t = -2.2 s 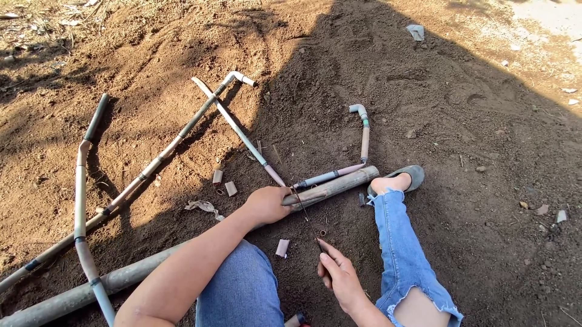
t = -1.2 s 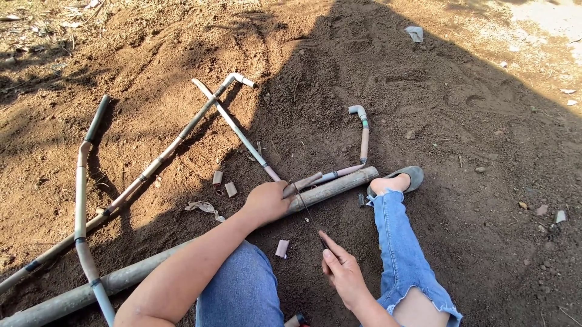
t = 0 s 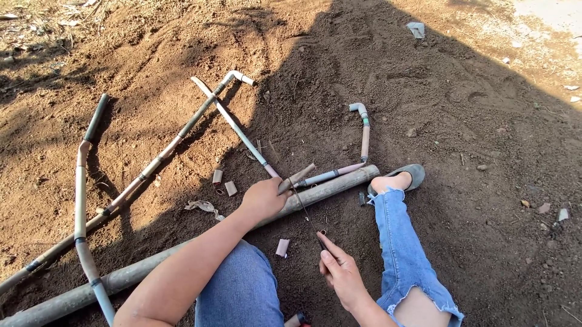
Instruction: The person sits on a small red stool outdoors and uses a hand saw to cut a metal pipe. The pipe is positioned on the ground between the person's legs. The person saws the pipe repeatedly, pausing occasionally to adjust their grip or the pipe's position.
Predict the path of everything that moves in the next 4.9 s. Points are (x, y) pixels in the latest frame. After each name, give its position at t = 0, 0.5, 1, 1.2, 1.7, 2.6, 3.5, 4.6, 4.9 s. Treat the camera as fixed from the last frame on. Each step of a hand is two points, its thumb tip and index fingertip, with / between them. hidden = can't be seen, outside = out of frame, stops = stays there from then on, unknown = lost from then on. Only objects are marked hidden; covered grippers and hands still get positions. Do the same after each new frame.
hand saw blade with black handle: (301, 203) (301, 203) (300, 204) (303, 203) (301, 204) (302, 214) (296, 202) (303, 186) (297, 196)
short brownish-gray pipe piece: (292, 181) (294, 186) (292, 184) (300, 194) (294, 186) (294, 199) (293, 192) (308, 200) (302, 208)
left hand: (291, 193)/(280, 195) (291, 197)/(281, 197) (290, 200)/(281, 199) (293, 204)/(286, 200) (292, 200)/(282, 200) (286, 209)/(282, 204) (290, 206)/(282, 203) (298, 209)/(293, 203) (293, 214)/(288, 208)
right hand: (323, 252)/(320, 232) (322, 251)/(319, 232) (322, 254)/(319, 235) (323, 251)/(320, 232) (322, 252)/(319, 233) (322, 261)/(318, 242) (328, 263)/(321, 247) (331, 251)/(327, 234) (328, 254)/(323, 238)

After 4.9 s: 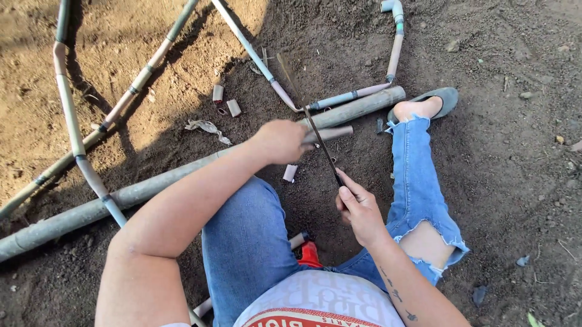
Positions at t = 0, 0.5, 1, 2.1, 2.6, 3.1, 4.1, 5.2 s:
hand saw blade with black handle: (312, 123) (310, 127) (309, 155) (293, 142) (313, 134) (327, 128) (315, 81) (310, 86)
short brownish-gray pipe piece: (316, 136) (311, 130) (307, 149) (296, 141) (310, 135) (324, 122) (324, 103) (305, 84)
left hand: (306, 143)/(301, 136) (304, 143)/(296, 135) (313, 171)/(289, 156) (292, 163)/(283, 146) (309, 151)/(300, 135) (318, 140)/(313, 133) (307, 106)/(302, 112) (296, 100)/(291, 105)
right hand: (342, 188)/(338, 171) (342, 194)/(337, 177) (338, 218)/(335, 193) (330, 223)/(331, 187) (347, 198)/(343, 168) (351, 184)/(355, 154) (339, 140)/(334, 108) (344, 148)/(336, 116)

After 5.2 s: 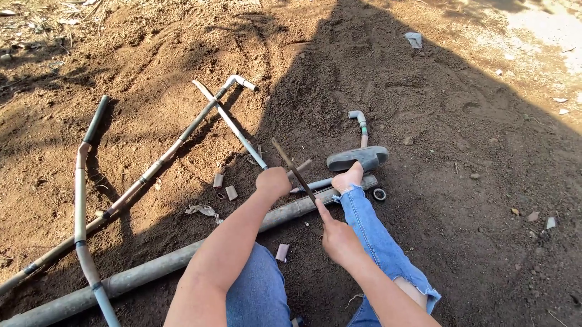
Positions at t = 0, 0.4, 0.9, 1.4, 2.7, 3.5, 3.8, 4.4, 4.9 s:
short brownish-gray pipe piece: (293, 173) (292, 173) (299, 176) (306, 181) (290, 171) (286, 174) (300, 179) (293, 167) (298, 168)
right hand: (329, 225)/(320, 198) (329, 225)/(321, 199) (330, 225)/(321, 198) (329, 224)/(322, 196) (319, 237)/(317, 202) (312, 239)/(314, 203) (313, 229)/(317, 193) (312, 236)/(316, 202) (312, 236)/(318, 199)

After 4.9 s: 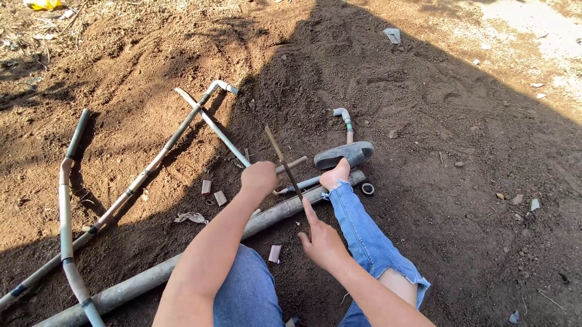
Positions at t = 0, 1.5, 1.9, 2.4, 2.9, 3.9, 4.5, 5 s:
hand saw blade with black handle: (287, 169) (290, 176) (288, 174) (287, 146) (297, 167) (296, 173) (294, 179) (292, 181)
short brownish-gray pipe piece: (285, 167) (299, 169) (299, 170) (309, 168) (309, 173) (304, 181) (302, 180) (301, 175)
left hand: (277, 178)/(272, 180) (298, 167)/(289, 190) (301, 175)/(281, 189) (301, 179)/(307, 179) (287, 183)/(283, 192) (307, 183)/(287, 199) (306, 181)/(284, 197) (304, 176)/(285, 192)
right hand: (302, 233)/(306, 197) (301, 230)/(314, 190) (333, 177)/(355, 118) outside/(178, 160) (251, 254)/(250, 229) (312, 297)/(280, 277) (315, 227)/(323, 188) (316, 244)/(317, 223)

